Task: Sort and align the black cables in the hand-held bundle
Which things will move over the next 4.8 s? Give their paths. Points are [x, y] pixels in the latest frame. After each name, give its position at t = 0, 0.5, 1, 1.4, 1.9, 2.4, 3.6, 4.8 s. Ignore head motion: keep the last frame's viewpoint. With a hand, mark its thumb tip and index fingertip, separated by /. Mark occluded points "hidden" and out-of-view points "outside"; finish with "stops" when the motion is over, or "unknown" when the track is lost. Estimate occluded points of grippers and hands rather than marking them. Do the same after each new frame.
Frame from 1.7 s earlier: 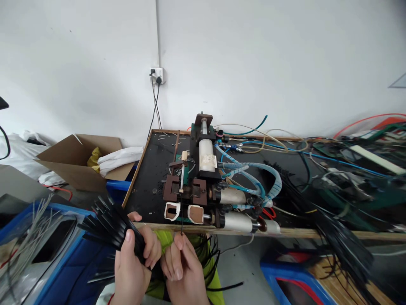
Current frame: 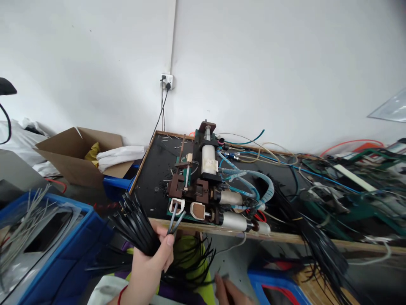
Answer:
bundle of black cables: [137, 227] [143, 222] [140, 216] [132, 218] [122, 220] [118, 218] [150, 229] [127, 215]
single black cable: hidden hidden [190, 229] [171, 236] [186, 220] [182, 218] hidden hidden
single black cable: hidden hidden hidden hidden hidden hidden [186, 227] [187, 216]
left hand: [169, 230]/[163, 234] [170, 228]/[170, 237] [168, 222]/[169, 222] [164, 218]/[160, 221] [144, 213]/[146, 214] [144, 209]/[146, 225] [181, 237]/[176, 241] [153, 213]/[155, 213]

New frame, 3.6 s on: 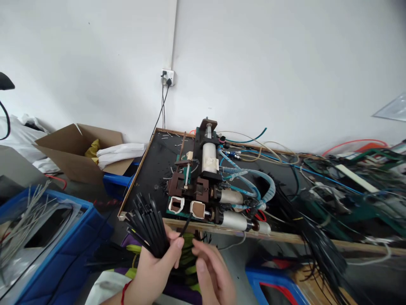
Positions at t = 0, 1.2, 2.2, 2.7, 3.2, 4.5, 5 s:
bundle of black cables: [150, 227] [127, 213] [123, 215] [127, 217] [143, 223] [129, 213] [130, 213]
single black cable: [186, 226] [187, 215] [183, 215] [181, 226] hidden hidden hidden
left hand: [180, 236]/[176, 240] [153, 211]/[155, 211] [137, 214]/[145, 215] [154, 217]/[152, 225] [174, 232]/[170, 238] [137, 215]/[149, 212] [153, 212]/[151, 226]
right hand: [196, 253]/[191, 240] [189, 219]/[184, 233] [184, 217]/[179, 229] [182, 231]/[169, 243] [203, 250]/[196, 246] [187, 222]/[182, 237] [187, 220]/[182, 234]

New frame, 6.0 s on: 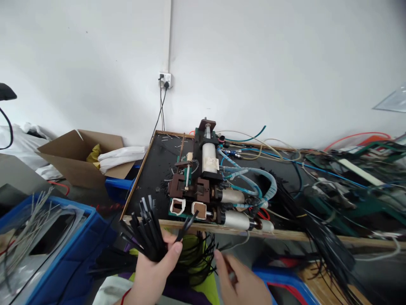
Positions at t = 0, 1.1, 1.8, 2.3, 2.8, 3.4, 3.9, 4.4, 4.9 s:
bundle of black cables: [147, 233] [127, 217] [132, 216] [135, 222] [152, 233] [142, 227] [133, 218] [132, 214] [132, 222]
single black cable: [187, 228] [193, 218] [187, 217] [186, 222] hidden hidden hidden hidden hidden
single black cable: hidden hidden hidden hidden [192, 236] [181, 251] [188, 217] [186, 217] [187, 223]
left hand: [178, 239]/[170, 243] [151, 212]/[154, 211] [148, 216]/[153, 217] [164, 221]/[161, 227] [185, 244]/[178, 248] [174, 229]/[173, 228] [138, 221]/[154, 214] [151, 216]/[154, 216] [158, 221]/[156, 223]

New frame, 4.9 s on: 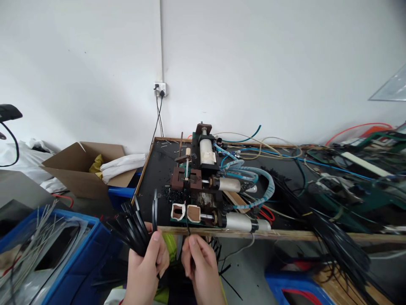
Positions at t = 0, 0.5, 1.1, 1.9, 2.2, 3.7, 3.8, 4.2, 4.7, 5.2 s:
bundle of black cables: [133, 230] [150, 245] [137, 244] [129, 232] [130, 229] [143, 246] [141, 245] [136, 241] [143, 232] [122, 229]
single black cable: hidden hidden [221, 246] [189, 222] [188, 221] hidden hidden hidden hidden hidden
single black cable: hidden hidden hidden hidden hidden [184, 236] [191, 242] [226, 242] [181, 251] [192, 224]
left hand: [159, 228]/[157, 230] [176, 252]/[180, 259] [163, 240]/[173, 249] [153, 225]/[156, 226] [145, 227]/[154, 224] [170, 247]/[166, 252] unknown
right hand: [189, 235]/[180, 253] [212, 260]/[206, 262] [214, 252]/[201, 261] [191, 226]/[188, 239] [188, 224]/[186, 237] unknown

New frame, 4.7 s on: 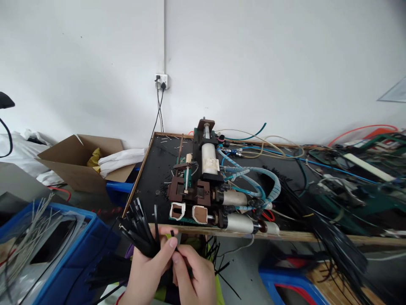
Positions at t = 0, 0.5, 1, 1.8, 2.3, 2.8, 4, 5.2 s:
bundle of black cables: [140, 232] [117, 229] [117, 229] [118, 230] [125, 232] [137, 239] [124, 221] [124, 224]
single black cable: [180, 252] [191, 224] [186, 219] [184, 219] [179, 229] hidden hidden hidden
single black cable: hidden hidden hidden hidden hidden [175, 231] [190, 224] [185, 223]
left hand: [171, 235]/[168, 231] [149, 222]/[148, 217] [150, 225]/[148, 228] [142, 226]/[143, 231] [156, 229]/[153, 232] [166, 243]/[168, 244] [150, 220]/[150, 215] [134, 220]/[144, 223]
right hand: [175, 250]/[167, 261] [193, 234]/[185, 252] [187, 222]/[183, 235] [184, 223]/[181, 234] [182, 236]/[171, 251] unknown

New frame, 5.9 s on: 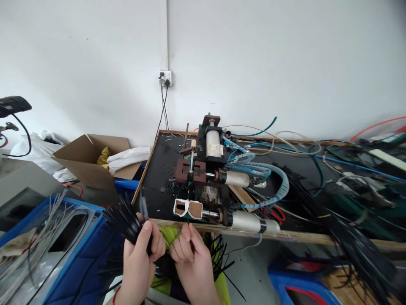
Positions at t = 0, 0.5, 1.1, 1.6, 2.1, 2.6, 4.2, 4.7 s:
bundle of black cables: [127, 222] [141, 223] [149, 245] [133, 226] [129, 218] [129, 218] [127, 224] [166, 253]
single black cable: hidden [171, 218] [192, 243] [174, 246] [190, 221] [187, 220] [184, 241] hidden
single black cable: hidden hidden hidden hidden hidden hidden [162, 208] [211, 244]
left hand: [152, 219]/[151, 230] [165, 227]/[165, 233] [175, 247]/[181, 251] [165, 225]/[166, 232] [129, 223]/[150, 215] [131, 219]/[148, 216] [151, 222]/[153, 227] [187, 257]/[185, 260]

